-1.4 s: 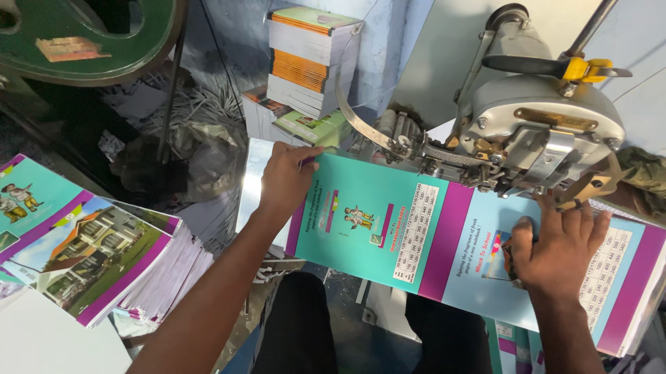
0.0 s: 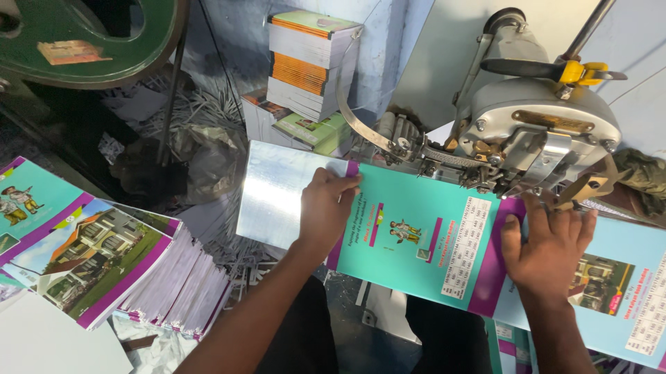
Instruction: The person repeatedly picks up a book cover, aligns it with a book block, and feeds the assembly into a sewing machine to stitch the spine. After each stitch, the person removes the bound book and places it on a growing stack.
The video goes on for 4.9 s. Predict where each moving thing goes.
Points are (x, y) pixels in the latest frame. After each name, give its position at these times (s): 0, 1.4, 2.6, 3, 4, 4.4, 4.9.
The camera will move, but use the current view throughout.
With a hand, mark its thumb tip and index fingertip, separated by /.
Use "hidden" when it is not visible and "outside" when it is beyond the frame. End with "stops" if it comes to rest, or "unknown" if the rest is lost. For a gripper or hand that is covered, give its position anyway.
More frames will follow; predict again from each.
teal and blue double-cover notebook: (497, 257) (533, 268) (569, 275) (620, 280) (653, 290) (656, 292) (657, 301)
left hand: (353, 188)/(359, 176) (386, 203)/(395, 187) (418, 211)/(429, 194) (440, 219)/(452, 201) (459, 229)/(472, 208) (461, 228)/(472, 207) (465, 237)/(482, 208)
right hand: (510, 221)/(530, 199) (498, 223)/(518, 200) (520, 228)/(542, 203) (498, 227)/(519, 195) (506, 231)/(534, 195) (509, 233)/(540, 198) (599, 278)/(603, 212)

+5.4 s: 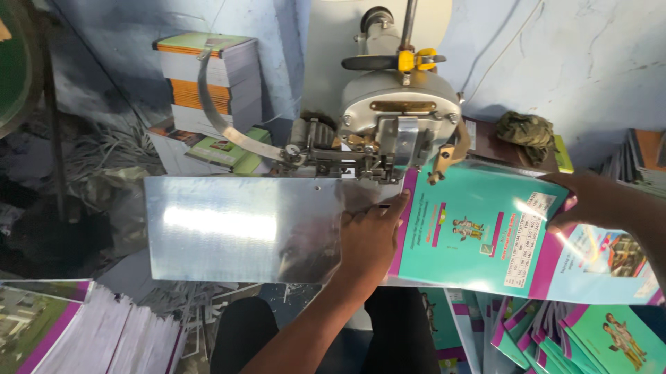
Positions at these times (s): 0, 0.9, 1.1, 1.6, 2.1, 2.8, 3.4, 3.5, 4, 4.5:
teal and blue double-cover notebook: (549, 249) (633, 320) (665, 339) outside outside outside (599, 348) (599, 348) (599, 348) hidden
left hand: (399, 218)/(406, 191) (473, 260)/(478, 229) (477, 272)/(489, 233) (478, 279)/(503, 242) (477, 282)/(501, 243) (480, 281)/(493, 242) (365, 259)/(365, 230) (341, 259)/(339, 228) (268, 251)/(262, 221) (211, 275)/(199, 241)
right hand: (548, 231)/(539, 187) outside outside outside outside (618, 325)/(628, 312) (454, 252)/(457, 229) (423, 251)/(424, 227) (328, 238)/(321, 219) (240, 231)/(226, 207)

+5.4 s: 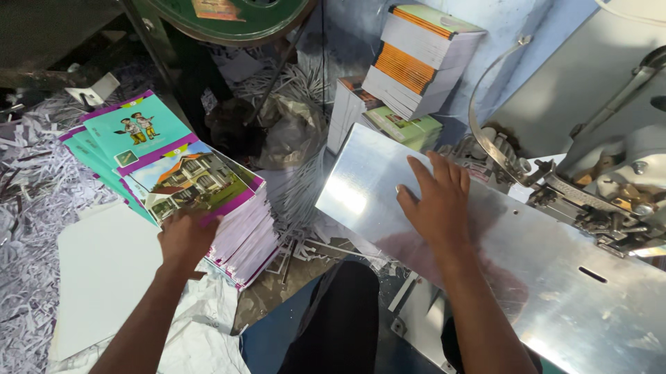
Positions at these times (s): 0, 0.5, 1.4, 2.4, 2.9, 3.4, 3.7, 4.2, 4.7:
teal and blue double-cover notebook: (158, 154) (155, 153) (157, 155) (173, 187) (172, 187) (178, 187) (178, 187) (173, 185) (173, 183)
left hand: (219, 223)/(209, 214) (179, 225)/(161, 234) (176, 220)/(173, 223) (239, 252)/(232, 244) (241, 207)/(235, 188) (260, 192)/(267, 171) (266, 193)/(271, 179) (262, 196)/(266, 186) (257, 179)/(257, 175)
right hand: (401, 189)/(412, 159) (397, 188)/(409, 158) (394, 195)/(405, 170) (262, 243)/(265, 239) (272, 242)/(275, 224) (278, 242)/(279, 220) (282, 245)/(281, 226) (274, 243)/(277, 199) (264, 245)/(265, 237)

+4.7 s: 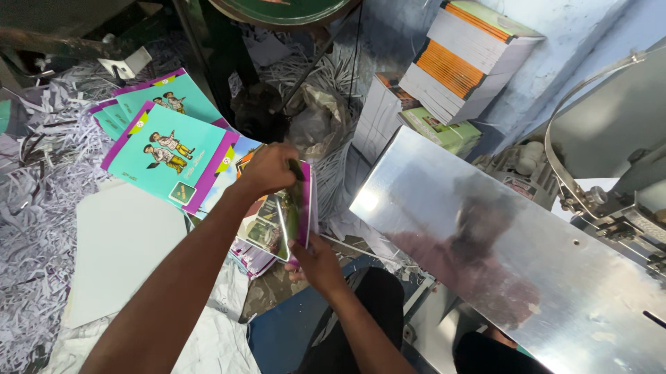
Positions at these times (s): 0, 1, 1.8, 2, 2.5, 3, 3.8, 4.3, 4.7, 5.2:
teal and blue double-cover notebook: (212, 172) (318, 196) (338, 200) (340, 202) (344, 204) (345, 206) (348, 198) (351, 178) (333, 165) (321, 178)
left hand: (289, 173)/(290, 168) (332, 162)/(332, 154) (285, 140)/(285, 141) (285, 134)/(286, 135) (262, 124)/(260, 122) (258, 117)/(264, 134) (209, 161)/(219, 157) (188, 143)/(188, 127) (182, 103)/(173, 79) (176, 84)/(169, 63)
right hand: (292, 243)/(291, 234) (440, 266)/(427, 262) (478, 279)/(462, 276) (482, 281)/(469, 276) (492, 282)/(480, 269) (495, 284)/(486, 270) (497, 266)/(488, 261) (516, 256)/(494, 257) (563, 281)/(510, 250) (539, 267)/(520, 260)

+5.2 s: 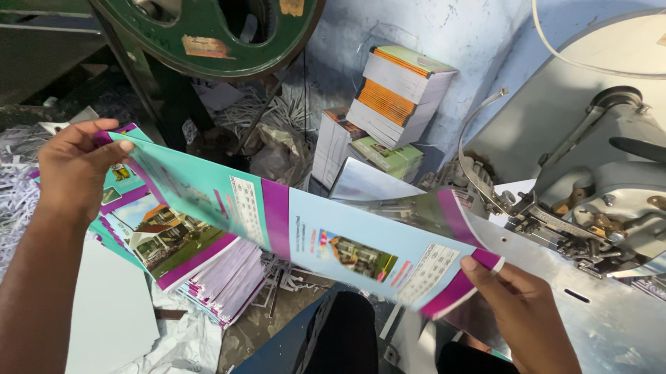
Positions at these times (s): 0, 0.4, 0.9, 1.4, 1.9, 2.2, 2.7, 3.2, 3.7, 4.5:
teal and blue double-cover notebook: (277, 216) (245, 221) (252, 193) (288, 177) (308, 172) (311, 179) (320, 194) (360, 219) (401, 240) (418, 250)
left hand: (126, 144)/(118, 126) (102, 145)/(92, 129) (99, 127)/(90, 112) (165, 96)/(157, 80) (205, 89)/(199, 76) (222, 98)/(217, 87) (237, 114)/(236, 103) (282, 135)/(282, 125) (315, 153)/(314, 143) (327, 158)/(325, 148)
right hand: (475, 267)/(462, 264) (436, 297)/(422, 293) (430, 257)/(425, 241) (449, 226)/(440, 205) (460, 212)/(445, 199) (459, 218)/(447, 218) (460, 233)/(464, 248) (515, 265)/(523, 288) (573, 292)/(584, 309) (593, 307)/(616, 279)

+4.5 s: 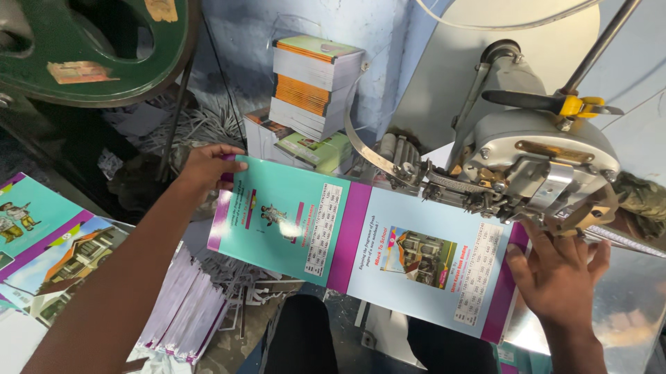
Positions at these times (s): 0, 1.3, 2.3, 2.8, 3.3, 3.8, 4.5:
teal and blue double-cover notebook: (349, 238) (354, 240) (377, 244) (404, 252) (411, 255) (437, 259) (460, 264)
left hand: (244, 166)/(241, 156) (248, 169)/(247, 158) (268, 174)/(266, 159) (291, 183)/(283, 162) (298, 184)/(289, 162) (317, 188)/(299, 169) (335, 196)/(328, 181)
right hand: (511, 254)/(527, 222) (518, 258)/(531, 222) (519, 248)/(535, 214) (552, 254)/(569, 232) (565, 260)/(579, 241) (519, 247)/(545, 218) (530, 249)/(555, 224)

